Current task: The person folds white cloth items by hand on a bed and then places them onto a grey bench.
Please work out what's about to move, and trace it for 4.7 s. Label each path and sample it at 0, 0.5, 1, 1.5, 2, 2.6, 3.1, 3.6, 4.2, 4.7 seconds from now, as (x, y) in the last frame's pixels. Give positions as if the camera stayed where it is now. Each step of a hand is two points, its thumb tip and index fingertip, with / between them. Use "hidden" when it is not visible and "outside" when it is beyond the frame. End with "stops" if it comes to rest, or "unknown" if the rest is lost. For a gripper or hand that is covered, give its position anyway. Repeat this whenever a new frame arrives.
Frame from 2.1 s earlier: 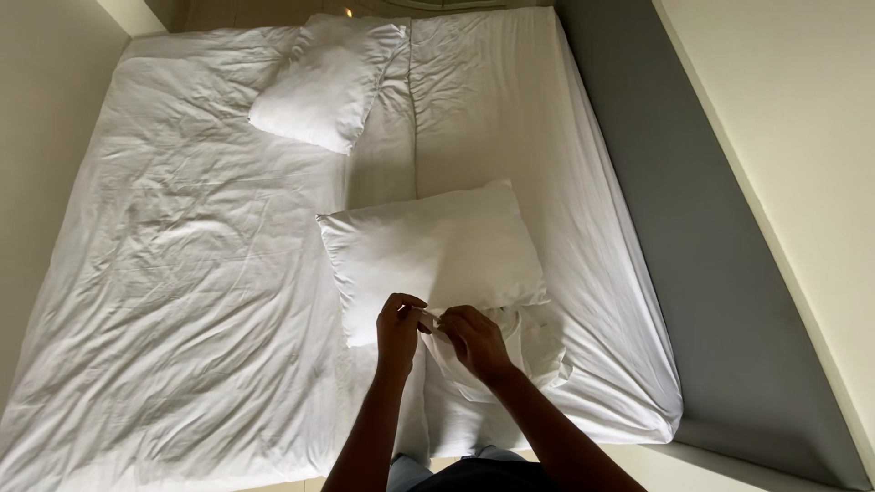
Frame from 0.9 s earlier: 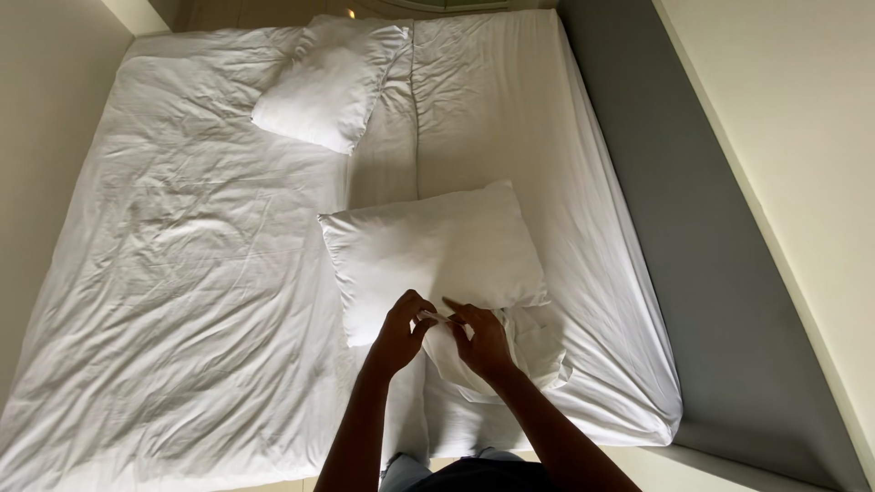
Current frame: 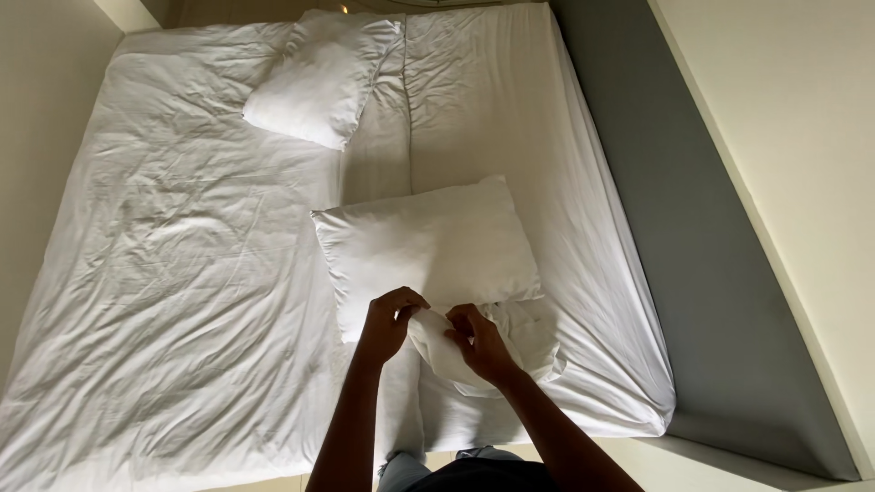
left hand: (417, 306)/(427, 308) (423, 333)/(426, 332) (438, 335)/(440, 341) (444, 335)/(447, 335) (423, 321)/(424, 331) (436, 334)/(431, 343) (444, 357)/(429, 349) (437, 333)/(439, 341) (446, 324)/(451, 329) (444, 324)/(448, 330)
right hand: (450, 327)/(451, 313) (457, 326)/(447, 326) (453, 335)/(440, 338) (468, 327)/(470, 328) (493, 317)/(491, 308) (442, 329)/(446, 335) (455, 331)/(458, 331) (470, 323)/(469, 325) (463, 320)/(464, 313) (459, 320)/(460, 318)

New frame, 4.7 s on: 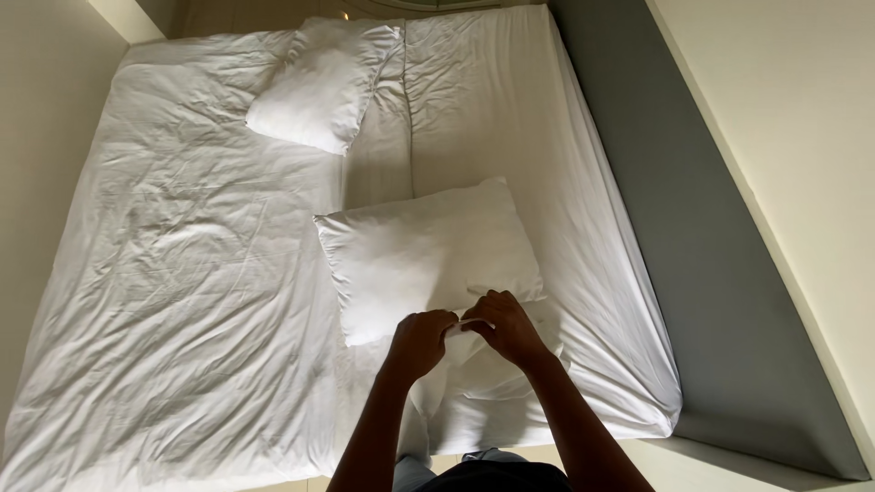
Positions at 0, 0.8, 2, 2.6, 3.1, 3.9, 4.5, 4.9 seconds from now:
white pillowcase: (465, 355) (470, 353) (479, 351) (478, 343) (468, 342) (460, 331) (433, 334) (391, 349)
left hand: (448, 327)/(452, 332) (455, 325)/(459, 325) (455, 325)/(457, 327) (437, 332)/(437, 331) (433, 305)/(442, 311) (415, 296)/(421, 289) (346, 306)/(358, 295) (308, 321)/(327, 310)
right hand: (462, 323)/(463, 321) (471, 322)/(472, 316) (480, 314)/(476, 312) (520, 273)/(514, 272) (491, 290)/(489, 279) (456, 345)/(477, 305) (449, 299)/(450, 296) (436, 303)/(434, 300)

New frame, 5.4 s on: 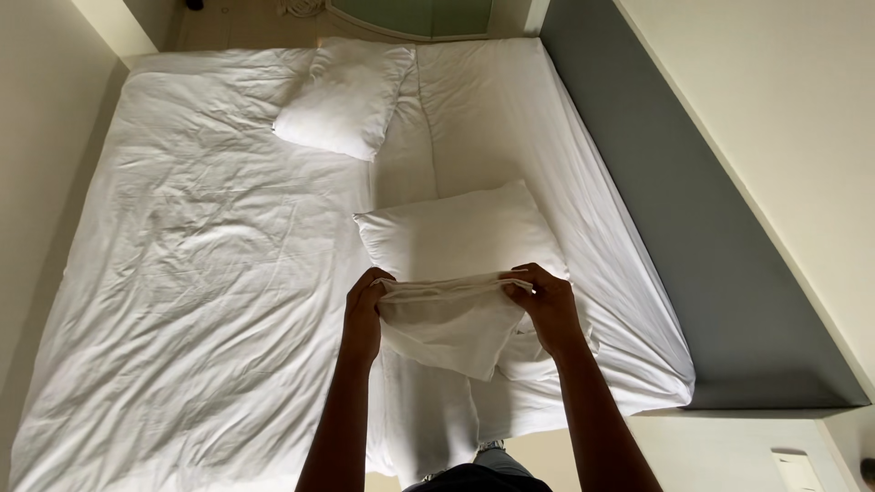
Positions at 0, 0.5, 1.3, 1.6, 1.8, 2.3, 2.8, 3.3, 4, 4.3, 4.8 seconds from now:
white pillowcase: (455, 323) (446, 319) (456, 316) (454, 319) (458, 317) (463, 315) (477, 320) (463, 319) (447, 321) (445, 319) (478, 323)
left hand: (385, 289)/(394, 293) (393, 296)/(387, 291) (421, 295)/(417, 288) (405, 287)/(401, 274) (414, 299)/(398, 274) (429, 319)/(426, 277) (424, 308)/(431, 298) (427, 293)/(437, 291) (421, 275)/(425, 275) (413, 269)/(417, 271) (437, 318)/(434, 287)
right hand: (502, 290)/(499, 274) (505, 277)/(516, 252) (513, 274)/(528, 250) (504, 298)/(512, 258) (503, 300)/(521, 252) (508, 302)/(533, 251) (519, 290)/(546, 254) (521, 297)/(520, 293) (480, 327)/(489, 299) (492, 308)/(483, 308) (524, 290)/(516, 295)

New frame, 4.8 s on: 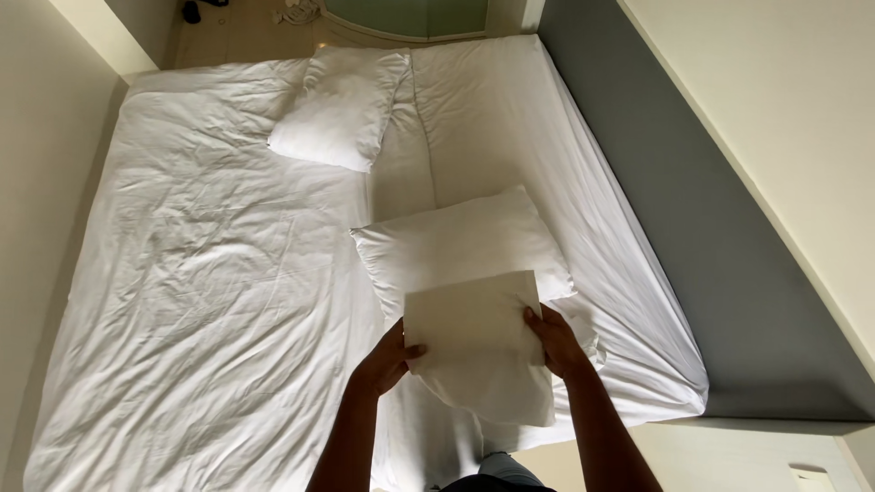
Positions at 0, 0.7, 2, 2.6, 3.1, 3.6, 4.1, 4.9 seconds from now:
white pillowcase: (477, 344) (465, 350) (453, 376) (480, 382) (479, 392) (467, 392) (469, 329) (471, 332)
left hand: (432, 343)/(430, 309) (438, 362)/(441, 320) (405, 310)/(402, 307) (437, 350)/(412, 308) (439, 376)/(437, 335) (430, 349)/(425, 337) (457, 349)/(445, 334) (446, 321)/(446, 308)
right hand: (524, 307)/(516, 313) (506, 363)/(507, 326) (501, 346)/(500, 332) (513, 344)/(518, 328) (503, 358)/(504, 360) (494, 376)/(498, 370) (496, 342)/(486, 343) (472, 348)/(487, 326)

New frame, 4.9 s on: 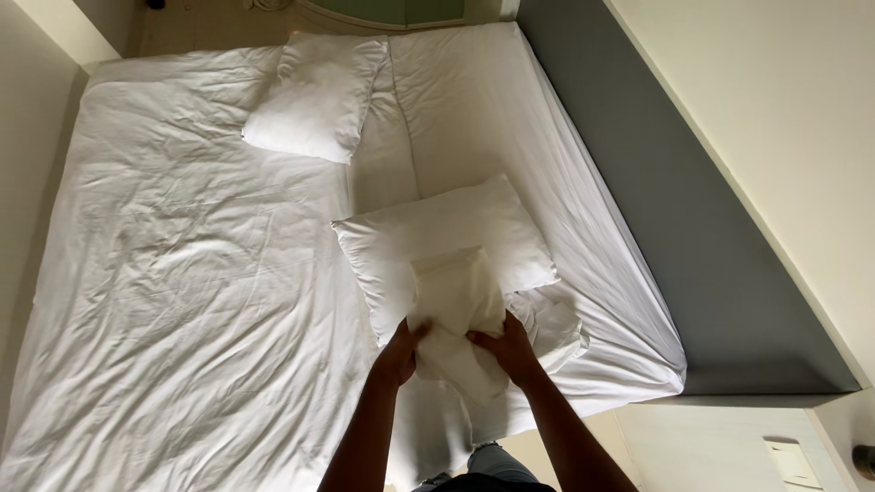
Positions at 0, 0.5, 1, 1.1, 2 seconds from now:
white pillowcase: (457, 320) (458, 343) (461, 346) (462, 344) (474, 343)
left hand: (432, 310)/(431, 297) (439, 330)/(437, 315) (451, 349)/(427, 293) (451, 350)/(433, 295) (472, 346)/(473, 314)
right hand: (457, 336)/(472, 313) (480, 309)/(480, 302) (499, 317)/(509, 290) (494, 317)/(517, 286) (465, 336)/(464, 319)

